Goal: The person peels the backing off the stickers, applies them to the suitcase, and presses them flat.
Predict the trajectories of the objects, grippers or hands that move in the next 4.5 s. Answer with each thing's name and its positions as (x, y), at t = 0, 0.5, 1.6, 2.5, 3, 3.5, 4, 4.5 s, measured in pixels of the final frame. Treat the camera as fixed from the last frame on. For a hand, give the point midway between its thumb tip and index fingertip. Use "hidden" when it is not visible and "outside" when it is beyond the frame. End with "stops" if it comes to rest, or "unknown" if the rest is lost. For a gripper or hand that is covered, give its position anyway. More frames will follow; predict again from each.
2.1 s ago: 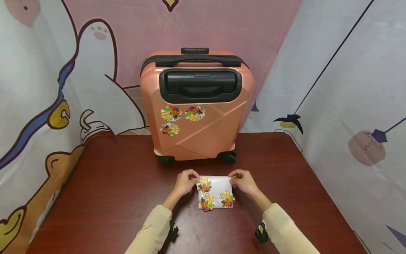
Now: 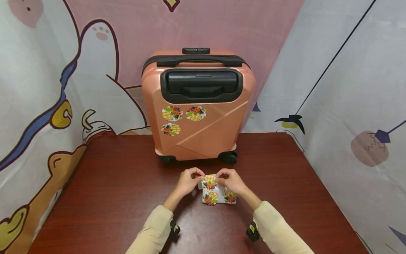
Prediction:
round fruit sticker: (209, 182) (210, 178) (199, 151) (198, 142) stops
left hand: (208, 177) (208, 174) (197, 149) (195, 141) (195, 140) (195, 140) (193, 144) (193, 144)
right hand: (220, 181) (220, 176) (209, 149) (208, 139) (208, 138) (208, 138) (209, 139) (207, 144)

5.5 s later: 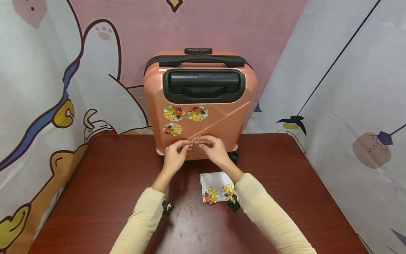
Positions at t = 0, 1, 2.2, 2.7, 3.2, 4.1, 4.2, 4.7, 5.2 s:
left hand: (194, 144) (194, 145) (196, 145) (195, 146) (198, 152) (203, 177) (204, 179) (206, 188) (208, 188)
right hand: (201, 142) (203, 141) (210, 143) (214, 146) (217, 154) (235, 176) (237, 178) (237, 185) (236, 186)

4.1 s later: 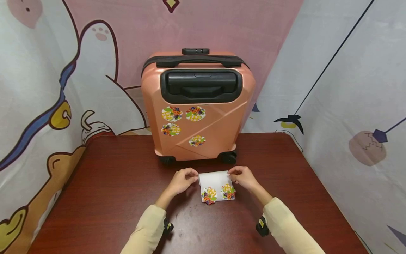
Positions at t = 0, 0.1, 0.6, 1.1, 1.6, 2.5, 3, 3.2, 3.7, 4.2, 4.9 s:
round fruit sticker: (228, 191) (228, 191) (228, 191) (227, 190) (226, 189) (227, 189) (227, 188) (227, 188) (228, 190) (224, 185) (216, 181)
left hand: (202, 177) (202, 179) (205, 188) (206, 187) (206, 184) (209, 183) (208, 183) (208, 183) (203, 187) (206, 181) (214, 179)
right hand: (234, 176) (235, 177) (236, 184) (235, 185) (234, 185) (232, 185) (232, 186) (233, 187) (235, 187) (231, 182) (223, 178)

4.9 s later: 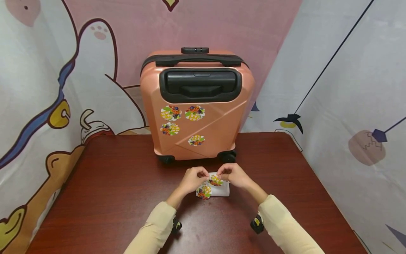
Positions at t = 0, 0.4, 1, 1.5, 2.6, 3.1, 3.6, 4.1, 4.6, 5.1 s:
round fruit sticker: (216, 181) (214, 175) (215, 150) (215, 136) (214, 131) stops
left hand: (213, 178) (213, 171) (213, 149) (212, 135) (211, 130) (211, 130) (210, 133) stops
right hand: (223, 177) (222, 172) (224, 146) (223, 133) (224, 127) (225, 127) (227, 130) (222, 130) (218, 132) (218, 126)

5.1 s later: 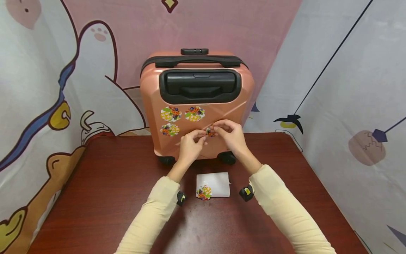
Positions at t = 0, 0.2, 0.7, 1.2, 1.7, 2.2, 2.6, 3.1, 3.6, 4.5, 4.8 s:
left hand: (211, 135) (211, 135) (211, 135) (211, 135) (211, 136) (211, 135) (211, 135) (211, 135) (211, 135) (210, 147) (207, 158)
right hand: (218, 127) (217, 131) (218, 128) (218, 135) (222, 131) (225, 127) (226, 132) (229, 124) (230, 129) (229, 147) (230, 162)

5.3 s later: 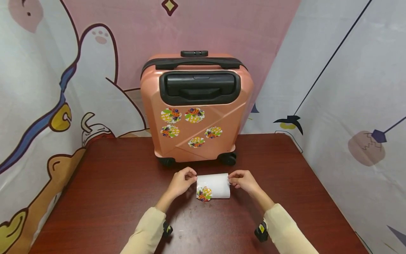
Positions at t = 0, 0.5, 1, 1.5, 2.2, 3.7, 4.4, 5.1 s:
round fruit sticker: (204, 194) (204, 194) (204, 193) (204, 188) (205, 184) (210, 188) (211, 188) (214, 188)
left hand: (201, 177) (201, 190) (202, 191) (203, 185) (204, 180) (210, 183) (209, 184) (206, 185)
right hand: (233, 179) (233, 189) (233, 190) (233, 185) (234, 182) (219, 182) stops

